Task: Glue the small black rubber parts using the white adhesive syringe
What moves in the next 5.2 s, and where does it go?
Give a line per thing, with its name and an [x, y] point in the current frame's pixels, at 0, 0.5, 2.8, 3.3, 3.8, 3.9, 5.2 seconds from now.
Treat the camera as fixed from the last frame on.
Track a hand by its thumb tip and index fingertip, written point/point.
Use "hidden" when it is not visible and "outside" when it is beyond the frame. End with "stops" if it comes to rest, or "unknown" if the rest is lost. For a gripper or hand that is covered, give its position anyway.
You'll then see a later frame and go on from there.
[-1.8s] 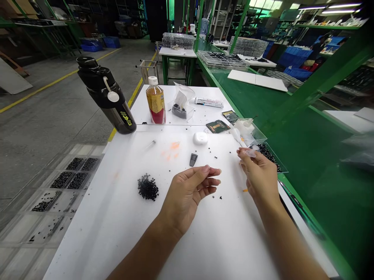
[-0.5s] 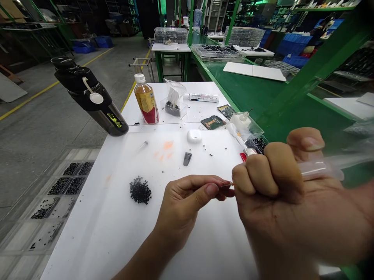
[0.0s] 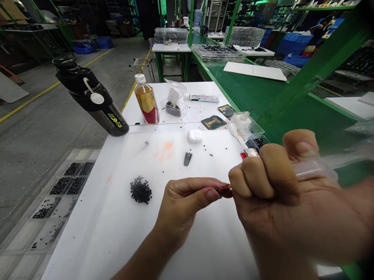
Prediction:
white adhesive syringe: [304, 169] [301, 170] [223, 149] stops
left hand: [221, 189]/[223, 186] [221, 189]/[223, 185] [217, 193]/[223, 200] [220, 198]/[231, 203] [220, 209]/[231, 214] [222, 210]/[230, 214] [234, 210]/[241, 214]
right hand: outside/[316, 162] [356, 139]/[306, 162] unknown

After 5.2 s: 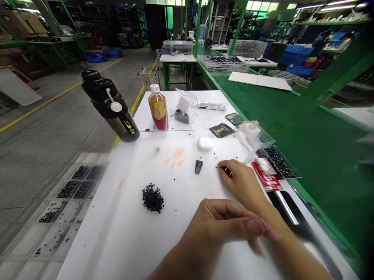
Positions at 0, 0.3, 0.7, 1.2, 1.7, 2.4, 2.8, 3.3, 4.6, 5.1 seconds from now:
small black rubber stem: hidden hidden hidden hidden [229, 188] [225, 185] [220, 181] [219, 180] [214, 180] [214, 181]
small black rubber cap: [218, 167] [217, 166] [216, 170] [216, 168] [235, 170] [232, 186] [225, 183] [222, 183] [215, 183] [214, 183]
left hand: [262, 225]/[271, 230] [263, 224]/[272, 229] [268, 227]/[275, 234] [270, 230]/[277, 235] [230, 186]/[239, 196] [226, 180]/[232, 182] [221, 176]/[229, 178] [221, 179]/[226, 173] [214, 180]/[220, 177] [212, 185]/[221, 184]
right hand: [222, 169]/[217, 167] [218, 168]/[215, 169] [221, 172]/[215, 170] [219, 169]/[215, 170] [236, 170]/[232, 172] [232, 192]/[229, 186] [230, 185]/[225, 182] [228, 184]/[222, 180] [221, 185]/[218, 178] [221, 186]/[216, 183]

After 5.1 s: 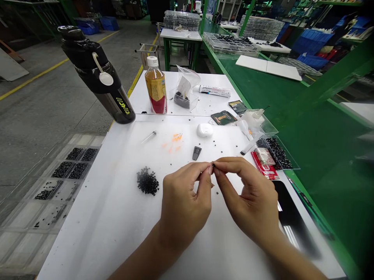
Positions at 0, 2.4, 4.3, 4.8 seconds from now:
right hand: [219, 171]/[214, 168] [291, 157]/[288, 150] unknown

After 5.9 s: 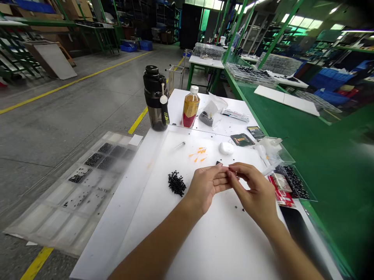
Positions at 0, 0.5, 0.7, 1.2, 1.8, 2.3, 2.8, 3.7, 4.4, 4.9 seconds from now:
white adhesive syringe: [269, 170] [269, 170] [269, 170] [269, 168] [318, 150] [316, 179] [313, 179] [312, 181] [349, 176] [305, 170]
small black rubber stem: [228, 170] [229, 170] [231, 171] hidden hidden [249, 185] [250, 186] [251, 186] hidden hidden
left hand: [223, 163]/[232, 169] [228, 164]/[235, 174] [233, 168]/[238, 174] [232, 170]/[235, 181] [248, 181]/[254, 188] [246, 181]/[254, 187] [247, 183]/[256, 187] [249, 182]/[258, 188] [236, 178]/[240, 181] [230, 174]/[232, 179]
right hand: [231, 175]/[230, 169] [234, 175]/[232, 172] [236, 177]/[230, 171] [261, 162]/[268, 160] outside/[304, 141] [367, 164]/[322, 178] [359, 164]/[314, 178] [373, 168]/[317, 182] outside/[336, 164] [268, 160]/[267, 156]

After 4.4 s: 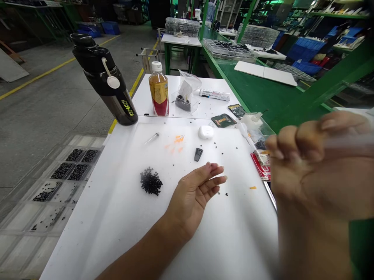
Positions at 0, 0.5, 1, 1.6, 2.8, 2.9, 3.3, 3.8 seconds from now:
white adhesive syringe: [330, 144] [278, 146] [254, 146] stops
small black rubber cap: [222, 153] [222, 153] [222, 154] [223, 156] [213, 162] [212, 163] [206, 161] [207, 162]
left hand: [210, 166]/[215, 168] [205, 162]/[209, 167] [208, 164]/[210, 168] [207, 164]/[210, 167] [211, 159]/[222, 162] [211, 159]/[221, 161] [206, 157]/[215, 161] [208, 161]/[216, 159]
right hand: outside/[313, 131] [244, 138]/[244, 135] [225, 154]/[223, 156] [224, 155]/[222, 157] [218, 168]/[213, 164] [218, 168]/[213, 164] [213, 166]/[207, 161] [212, 165]/[209, 160]

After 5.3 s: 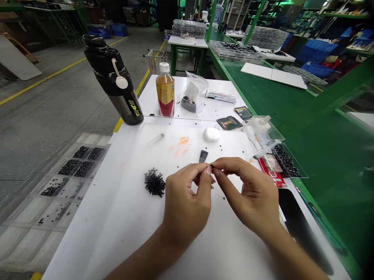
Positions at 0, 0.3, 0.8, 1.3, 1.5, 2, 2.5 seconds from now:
left hand: [212, 170]/[219, 170] [211, 171]/[220, 171] [213, 170]/[219, 164] [212, 170]/[219, 167] [212, 171]/[220, 169] [207, 174]/[220, 167] [209, 185]/[222, 184]
right hand: [218, 173]/[213, 168] [220, 173]/[212, 169] [219, 169]/[215, 165] [220, 170]/[213, 166] [219, 171]/[213, 167] [217, 168]/[214, 166] [310, 154]/[308, 156]

